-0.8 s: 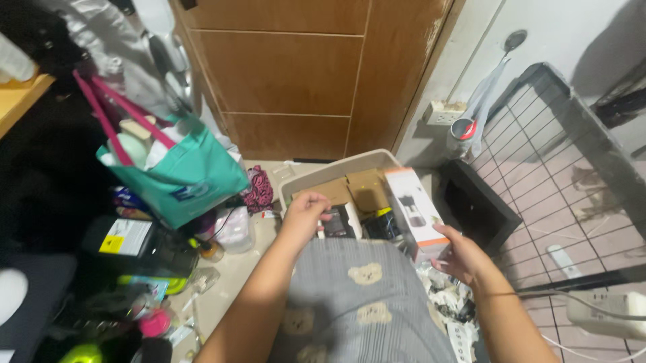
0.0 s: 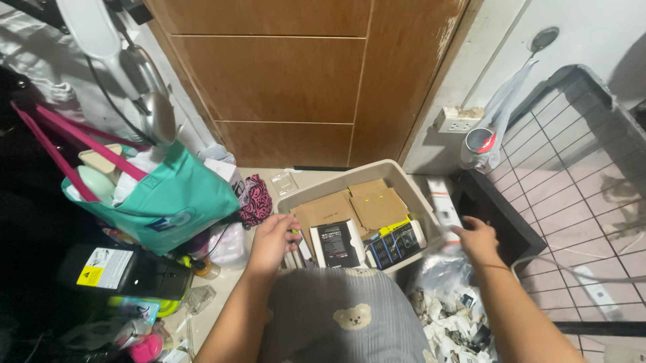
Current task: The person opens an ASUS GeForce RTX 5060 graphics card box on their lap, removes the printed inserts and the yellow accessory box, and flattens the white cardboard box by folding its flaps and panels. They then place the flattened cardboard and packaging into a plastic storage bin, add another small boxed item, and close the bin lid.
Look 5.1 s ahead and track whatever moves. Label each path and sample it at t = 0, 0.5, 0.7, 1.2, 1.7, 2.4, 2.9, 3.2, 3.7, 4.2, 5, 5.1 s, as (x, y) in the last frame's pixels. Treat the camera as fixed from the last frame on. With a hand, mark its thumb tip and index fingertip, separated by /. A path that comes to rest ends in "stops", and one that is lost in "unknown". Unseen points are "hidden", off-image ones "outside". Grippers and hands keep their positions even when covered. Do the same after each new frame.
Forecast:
small white and orange product box: (444, 210) (430, 202) stops
beige plastic storage bin: (357, 222) (357, 222) (357, 222) (357, 222) (352, 227) (352, 203) stops
beige ribbed plastic bin lid: hidden hidden hidden hidden hidden hidden outside outside outside outside (374, 267) (362, 258)
left hand: (289, 218)/(294, 220) (211, 175)/(247, 177) (119, 178)/(188, 169) (249, 222)/(261, 227) (290, 270)/(288, 264) (331, 207)/(322, 200) (465, 278)/(455, 274) (469, 326)/(453, 318) (436, 300)/(418, 301) (407, 276)/(391, 282) (256, 198)/(263, 212) (259, 201)/(263, 211)
right hand: (453, 230)/(467, 221) (482, 195)/(463, 190) (525, 207)/(492, 197) (439, 245)/(431, 244) (413, 258)/(420, 255) (407, 266)/(413, 264) (486, 341)/(491, 340) outside outside/(464, 357) (470, 266)/(456, 252) (475, 281)/(476, 253) (473, 279)/(469, 262)

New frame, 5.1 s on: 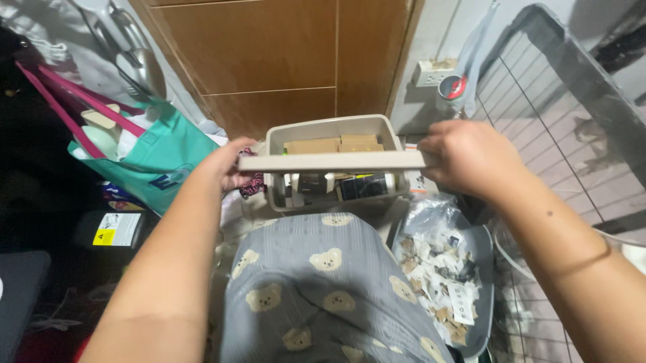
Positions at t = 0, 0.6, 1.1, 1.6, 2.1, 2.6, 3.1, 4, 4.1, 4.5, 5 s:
beige ribbed plastic bin lid: (335, 162) (341, 115) (337, 154) (337, 163) (337, 159) (343, 164) (337, 161) (338, 162) (339, 166) (335, 156) (335, 156)
left hand: (251, 142)/(256, 154) (253, 139)/(256, 152) (278, 174)/(261, 181) (278, 190)/(262, 189) (282, 176)/(257, 172) (270, 167)/(276, 182) (273, 167)/(265, 174) (275, 172)/(263, 161) (272, 179)/(264, 166) (263, 138)/(266, 141) (108, 87)/(192, 68)
right hand: (429, 168)/(426, 155) (404, 157)/(416, 121) (391, 184)/(420, 168) (392, 194)/(416, 175) (392, 154)/(422, 150) (398, 157)/(401, 169) (398, 155)/(407, 159) (402, 162)/(415, 151) (404, 170)/(415, 162) (425, 130)/(419, 133) (544, 94)/(490, 90)

